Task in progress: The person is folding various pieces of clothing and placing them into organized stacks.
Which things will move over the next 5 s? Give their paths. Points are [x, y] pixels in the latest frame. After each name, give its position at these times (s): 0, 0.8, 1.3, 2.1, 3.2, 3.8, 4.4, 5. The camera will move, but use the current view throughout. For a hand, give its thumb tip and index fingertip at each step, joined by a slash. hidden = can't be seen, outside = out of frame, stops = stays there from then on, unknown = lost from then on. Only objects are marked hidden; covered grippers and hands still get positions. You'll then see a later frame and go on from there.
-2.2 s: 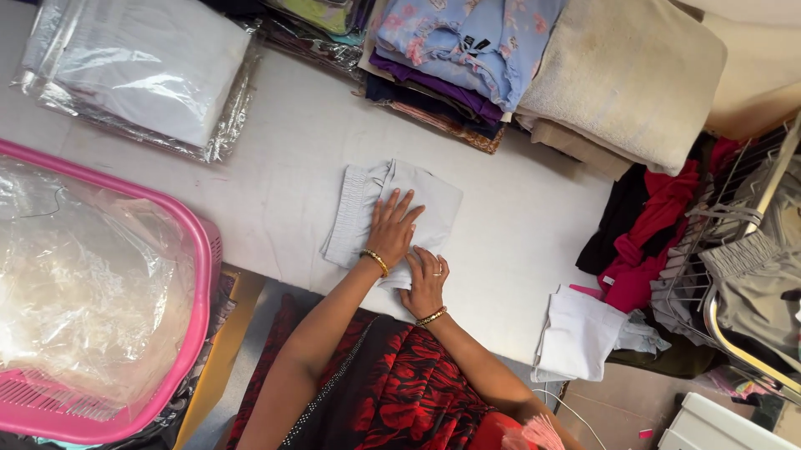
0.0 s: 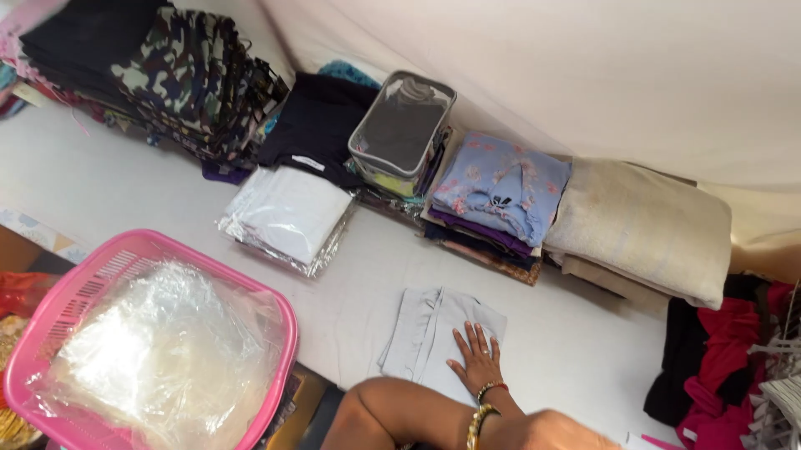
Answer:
light grey folded shorts: [441, 337] [444, 337] [452, 327] [458, 312] [516, 183] [514, 176] [511, 188] [511, 188]
khaki grey drawstring shorts: [778, 394] [778, 394] [778, 394] [778, 394] [778, 394] [778, 394] [778, 394] outside
right hand: [448, 356]/[455, 325] [479, 311]/[488, 286] [490, 343]/[502, 330] [490, 327]/[525, 313] [560, 199]/[582, 196] [533, 201]/[566, 183] [546, 315]/[565, 287] [772, 419]/[786, 411]

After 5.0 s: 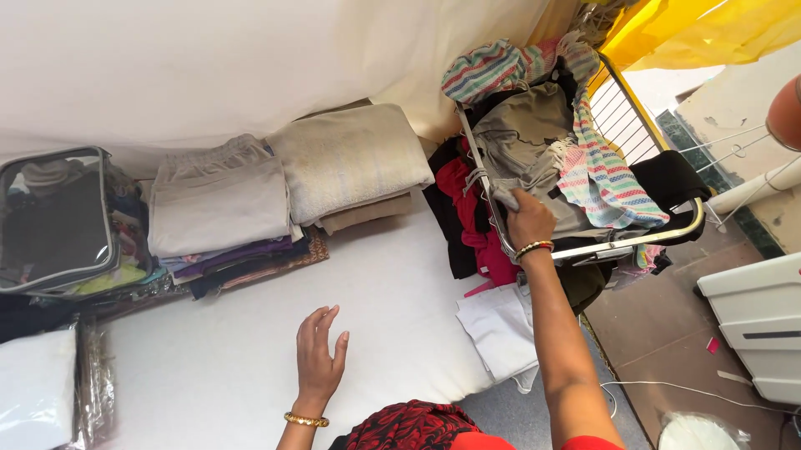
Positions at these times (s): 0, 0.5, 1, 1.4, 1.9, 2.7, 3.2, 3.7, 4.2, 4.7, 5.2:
khaki grey drawstring shorts: [532, 156] [464, 286] [415, 311] [425, 324] [434, 295] [431, 282] [335, 311] [330, 314] [336, 307] [308, 315] [270, 315]
left hand: [347, 332]/[334, 308] [359, 316]/[382, 297] [383, 373]/[358, 326] [347, 342]/[356, 313] [353, 359]/[365, 319] [366, 336]/[389, 305] [310, 306]/[306, 284] [321, 319]/[310, 286] [309, 334]/[322, 313] [266, 338]/[268, 316] [237, 373]/[239, 334]
right hand: [509, 204]/[511, 192] [420, 387]/[405, 360] [384, 363]/[374, 353] [492, 260]/[495, 250] [529, 230]/[529, 227] [548, 206]/[552, 203] [342, 276]/[350, 269] [333, 326]/[331, 307] [349, 329]/[339, 303] [354, 323]/[355, 291] [332, 337]/[323, 307]

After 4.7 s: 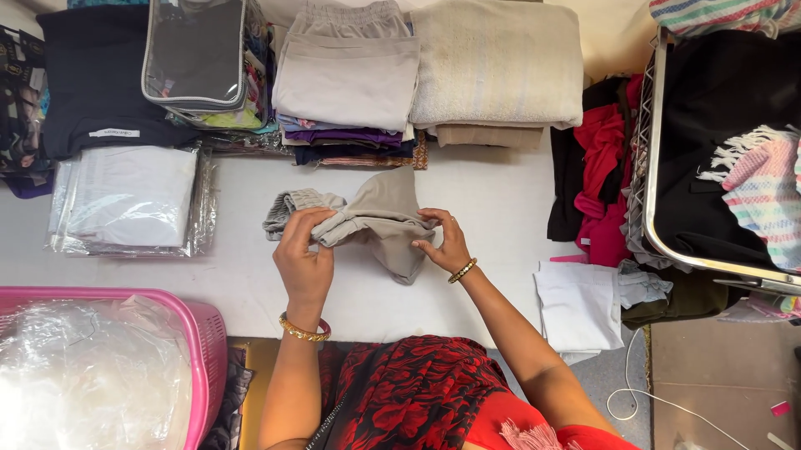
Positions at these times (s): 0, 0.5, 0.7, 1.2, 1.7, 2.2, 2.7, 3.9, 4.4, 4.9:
khaki grey drawstring shorts: [369, 222] [334, 210] [303, 199] [298, 255] [272, 279] [315, 221] [387, 225] [387, 237] [380, 234] [380, 234]
left hand: [326, 232]/[333, 212] [292, 256]/[303, 221] [273, 269]/[284, 234] [255, 326]/[280, 283] [226, 325]/[234, 284] [216, 228]/[213, 212] [292, 275]/[310, 260] [296, 230]/[298, 225] [360, 244]/[360, 226] [332, 231]/[328, 211]
right hand: [409, 244]/[421, 213] [384, 250]/[384, 218] [375, 247]/[368, 228] [374, 207]/[365, 198] [371, 243]/[360, 244] [429, 192]/[426, 189] [471, 265]/[469, 263] [450, 199]/[448, 189] [379, 240]/[377, 219] [465, 233]/[466, 217]

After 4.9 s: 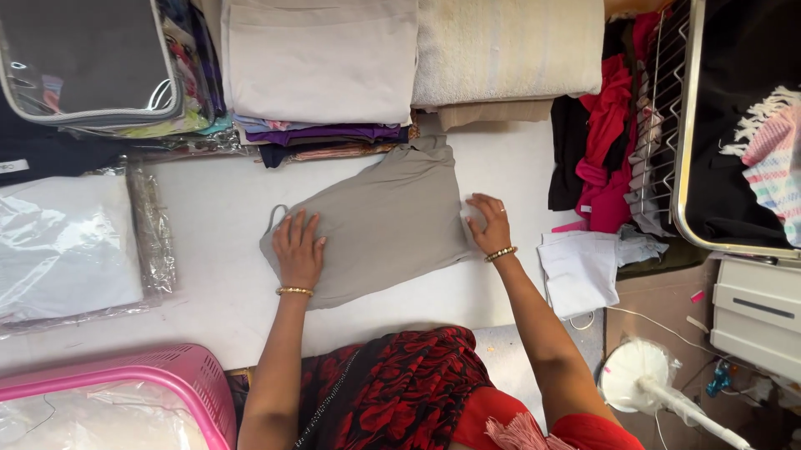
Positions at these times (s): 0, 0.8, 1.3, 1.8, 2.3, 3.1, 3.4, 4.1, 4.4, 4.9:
khaki grey drawstring shorts: [376, 225] [373, 234] [369, 230] [379, 247] [381, 243] [373, 238] [374, 236] [379, 229] [388, 239] [397, 264]
left hand: [322, 238]/[312, 216] [300, 284]/[265, 266] [413, 295]/[420, 282] [443, 270]/[448, 240] [448, 291]/[461, 268] [445, 270]/[458, 247] [399, 260]/[405, 251] [311, 295]/[311, 292] [289, 287]/[290, 281] [249, 301]/[250, 302]
right hand: [468, 220]/[468, 202] [463, 271]/[464, 243] [466, 263]/[464, 249] [467, 265]/[480, 242] [463, 271]/[478, 239] [456, 262]/[458, 247] [469, 251]/[472, 251] [466, 257]/[466, 265] [497, 236]/[499, 248] [548, 211]/[547, 229]

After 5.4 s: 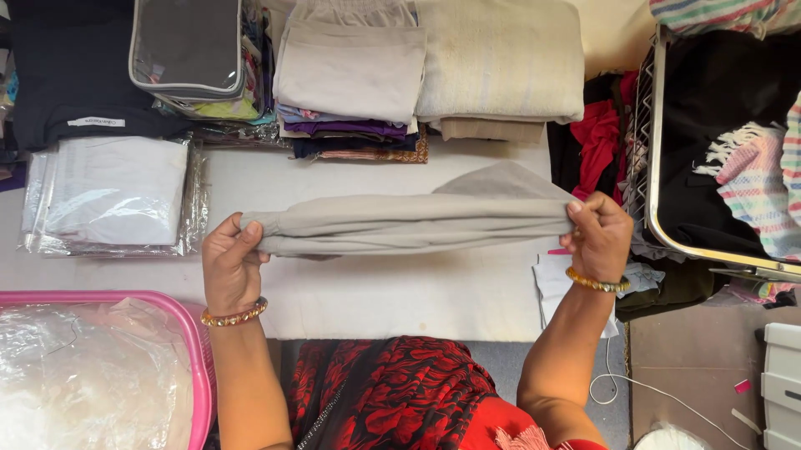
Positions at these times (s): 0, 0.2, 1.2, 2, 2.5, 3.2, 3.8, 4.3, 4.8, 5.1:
khaki grey drawstring shorts: [413, 220] [401, 206] [407, 242] [413, 232] [404, 237] [399, 244] [403, 244] stops
left hand: [257, 218]/[258, 218] [278, 184]/[277, 196] [334, 286]/[314, 295] [400, 268]/[397, 238] [472, 325]/[489, 301] [472, 327]/[488, 306] [453, 261]/[454, 234] [347, 253]/[324, 233] [344, 246]/[310, 230] [435, 269]/[436, 250]
right hand: [572, 197]/[577, 211] [551, 163]/[555, 177] [488, 284]/[494, 291] [451, 259]/[461, 235] [462, 185]/[461, 157] [474, 213]/[462, 201] [456, 228]/[453, 210] [431, 240]/[436, 213] [427, 253]/[427, 224] [461, 223]/[464, 212]

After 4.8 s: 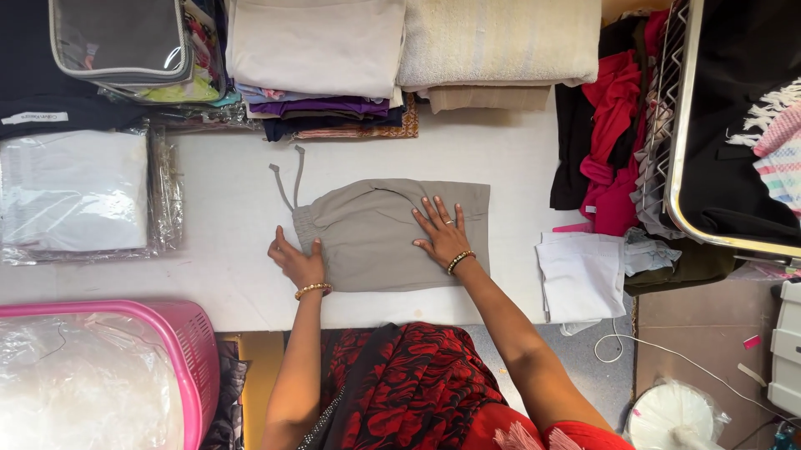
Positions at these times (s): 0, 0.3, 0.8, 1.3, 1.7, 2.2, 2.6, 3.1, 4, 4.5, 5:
khaki grey drawstring shorts: [390, 235] [390, 235] [389, 241] [354, 249] [357, 245] [362, 240] [367, 243] [363, 244] [363, 244] [367, 239] [371, 240]
left hand: [323, 242]/[284, 227] [421, 264]/[421, 244] [474, 313]/[480, 281] [405, 322]/[376, 284] [382, 306]/[367, 279] [393, 280]/[383, 256] [419, 298]/[414, 268] [377, 311]/[385, 310] [349, 205]/[346, 188] [393, 225]/[389, 196] [348, 210]/[340, 185]
right hand: [412, 244]/[412, 212] [450, 209]/[452, 198] [464, 208]/[470, 188] [359, 200]/[362, 199] [346, 227]/[346, 190] [401, 256]/[384, 232] [424, 247]/[411, 227] [369, 290]/[361, 262] [378, 203]/[380, 185] [371, 275]/[373, 245] [402, 281]/[427, 243]

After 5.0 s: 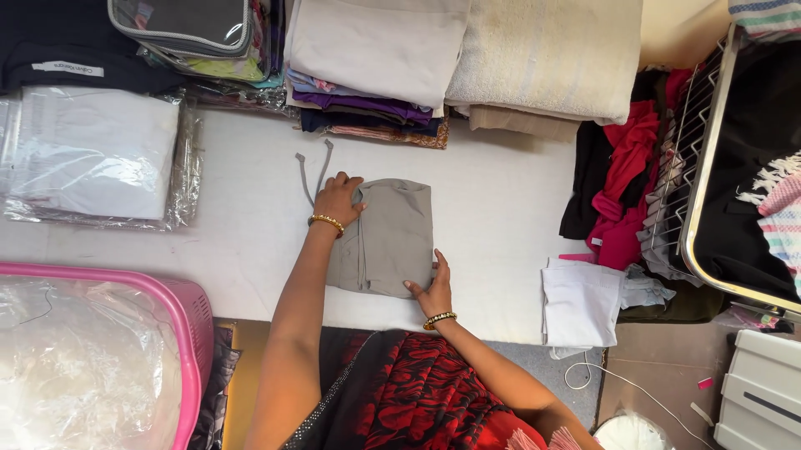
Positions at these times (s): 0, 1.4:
khaki grey drawstring shorts: [382, 238] [433, 222]
left hand: [364, 205]/[359, 179] [402, 244]/[407, 244]
right hand: [407, 282]/[437, 248] [435, 268]/[439, 253]

